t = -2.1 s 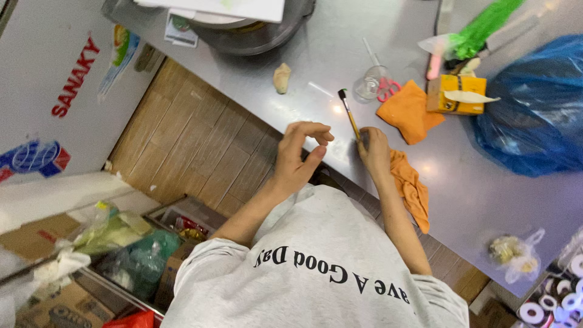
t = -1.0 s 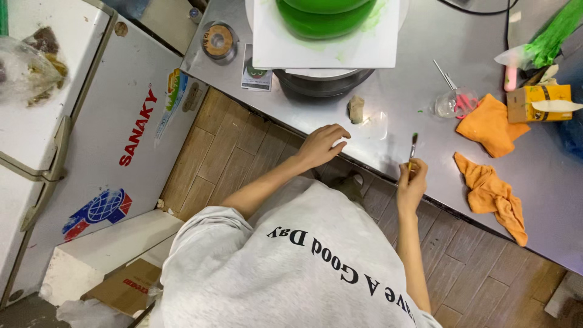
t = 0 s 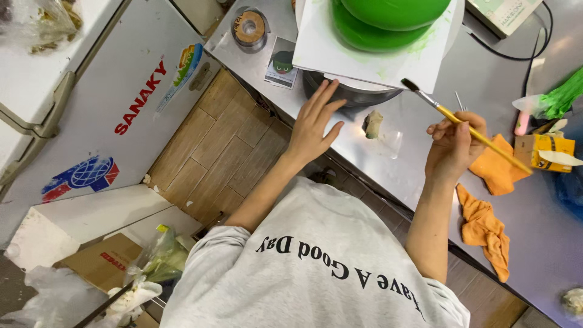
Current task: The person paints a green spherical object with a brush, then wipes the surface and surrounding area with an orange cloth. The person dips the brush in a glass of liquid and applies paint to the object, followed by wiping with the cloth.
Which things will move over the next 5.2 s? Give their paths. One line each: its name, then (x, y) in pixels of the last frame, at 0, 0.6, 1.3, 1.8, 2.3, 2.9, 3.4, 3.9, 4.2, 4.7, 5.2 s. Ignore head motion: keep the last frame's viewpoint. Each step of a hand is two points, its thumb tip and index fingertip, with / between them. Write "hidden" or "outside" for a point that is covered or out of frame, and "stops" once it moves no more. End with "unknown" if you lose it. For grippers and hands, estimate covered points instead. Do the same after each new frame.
yellow-handled paintbrush: (466, 127) (405, 120) (411, 117) (504, 201) (493, 141) (505, 138) (483, 160) (481, 162) (471, 233) outside outside
small clear drinking glass: (467, 137) (467, 137) (467, 137) (467, 137) (467, 137) (467, 137) (467, 137) (478, 146) (470, 241) outside outside
green rounded cake on white board: (384, 23) (374, 21) (367, 27) (362, 28) (387, 20) (429, 6) (429, 6) (429, 6) (429, 6) hidden hidden
left hand: (343, 122)/(342, 102) (301, 96)/(306, 67) (299, 89)/(305, 62) (302, 82)/(303, 58) (330, 116)/(332, 99) (359, 144)/(363, 128) (442, 170)/(465, 142) (471, 162)/(511, 157) (472, 254)/(507, 259) outside outside
right hand: (464, 123)/(460, 117) (421, 125)/(407, 120) (426, 118)/(415, 116) (511, 205)/(507, 200) (484, 136)/(487, 140) (497, 133)/(498, 136) (464, 181)/(488, 181) (380, 253)/(389, 259) (392, 303)/(401, 313) outside outside

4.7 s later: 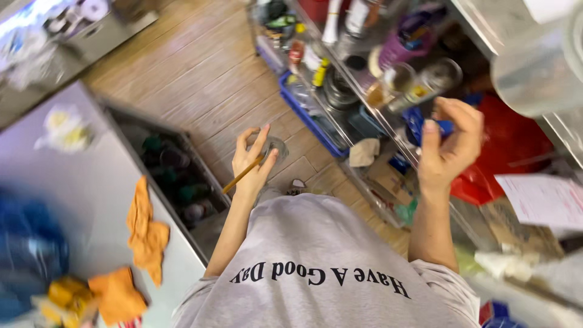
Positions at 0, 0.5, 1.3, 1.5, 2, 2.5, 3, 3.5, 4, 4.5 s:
yellow-handled paintbrush: (244, 172) (302, 126) (356, 223) (429, 286) outside outside outside outside outside outside
small clear drinking glass: (273, 152) (325, 126) (369, 224) (416, 297) outside outside outside outside outside outside
left hand: (276, 152)/(267, 127) (334, 132)/(347, 105) (379, 244)/(414, 236) outside/(472, 310) outside outside outside outside outside outside
right hand: (427, 119)/(442, 105) (432, 152)/(441, 147) (347, 221)/(386, 219) (397, 284)/(428, 302) outside outside outside outside outside outside

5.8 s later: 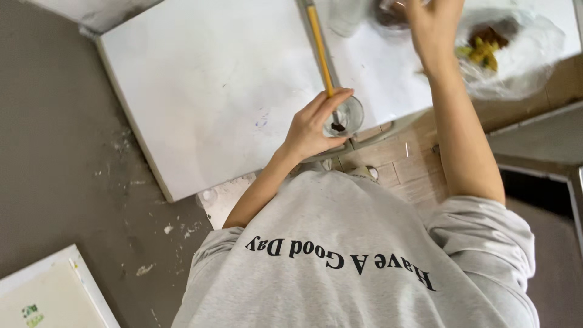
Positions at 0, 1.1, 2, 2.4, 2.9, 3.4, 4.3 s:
yellow-handled paintbrush: (324, 66) outside outside outside outside outside outside
small clear drinking glass: (342, 116) outside outside outside outside outside outside
left hand: (348, 134)/(349, 92) outside outside outside outside outside outside

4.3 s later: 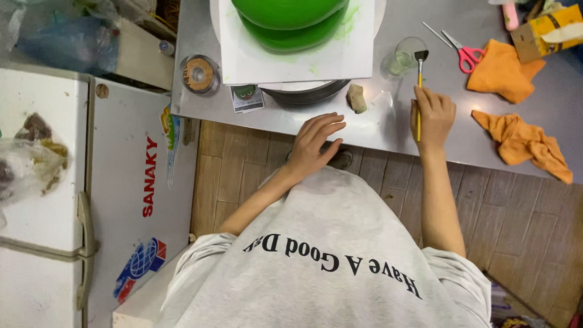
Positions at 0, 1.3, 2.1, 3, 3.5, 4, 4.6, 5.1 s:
yellow-handled paintbrush: (419, 96) (413, 136) (373, 78) (371, 71) (371, 71) (377, 76) (385, 76) (405, 75)
green rounded cake on white board: (291, 20) (287, 40) (290, 36) (291, 34) stops
left hand: (340, 140)/(342, 124) (286, 124)/(278, 105) (286, 118)/(281, 90) stops
right hand: (415, 102)/(417, 89) (429, 145)/(419, 139) (393, 80)/(377, 75) (396, 72)/(375, 67) (393, 71)/(373, 69) (395, 74)/(379, 72) (400, 73)/(385, 72) (422, 74)/(405, 71)

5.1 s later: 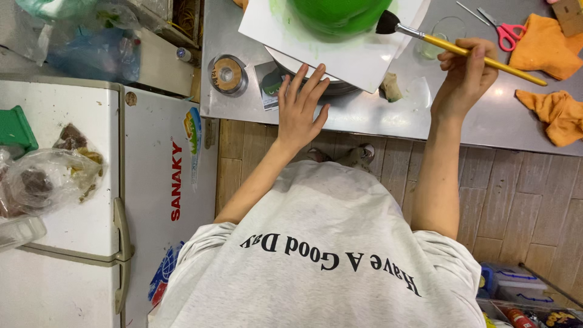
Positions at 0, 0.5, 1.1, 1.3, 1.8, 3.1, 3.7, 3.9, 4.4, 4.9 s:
yellow-handled paintbrush: (461, 51) (456, 52) (413, 63) (429, 63) (425, 64) (438, 78) (478, 81) (512, 78) (484, 58) (465, 38)
left hand: (327, 104)/(326, 80) (313, 96)/(309, 73) (322, 102)/(322, 79) (323, 101)/(323, 78) unknown
right hand: (483, 47)/(461, 48) (475, 48)/(455, 48) (412, 57)/(403, 52) (429, 55)/(420, 52) (424, 58)/(417, 53) (432, 69)/(428, 64) (480, 75)/(474, 66) (539, 82)/(523, 74) (509, 57)/(490, 57) (476, 33)/(459, 32)

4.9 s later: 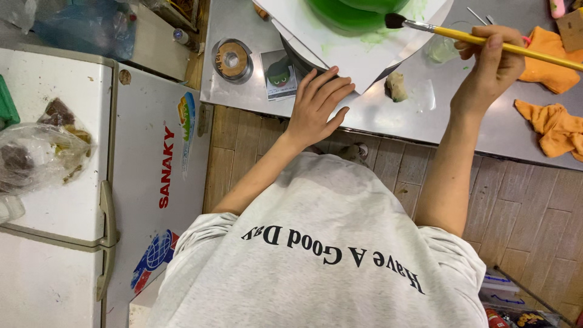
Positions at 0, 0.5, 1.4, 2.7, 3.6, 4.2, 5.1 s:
yellow-handled paintbrush: (485, 43) (483, 43) (509, 41) (496, 73) (421, 74) (448, 78) (470, 74)
left hand: (347, 108)/(352, 86) (342, 102)/(344, 85) (338, 99)/(339, 85) (337, 107)/(345, 84) (341, 112)/(343, 101) (332, 106)/(333, 99) (319, 93)/(320, 90)
right hand: (498, 38)/(479, 36) (488, 39)/(473, 36) (534, 43)/(514, 40) (501, 80)/(501, 67) (426, 71)/(423, 66) (457, 76)/(453, 71) (475, 72)/(473, 66)

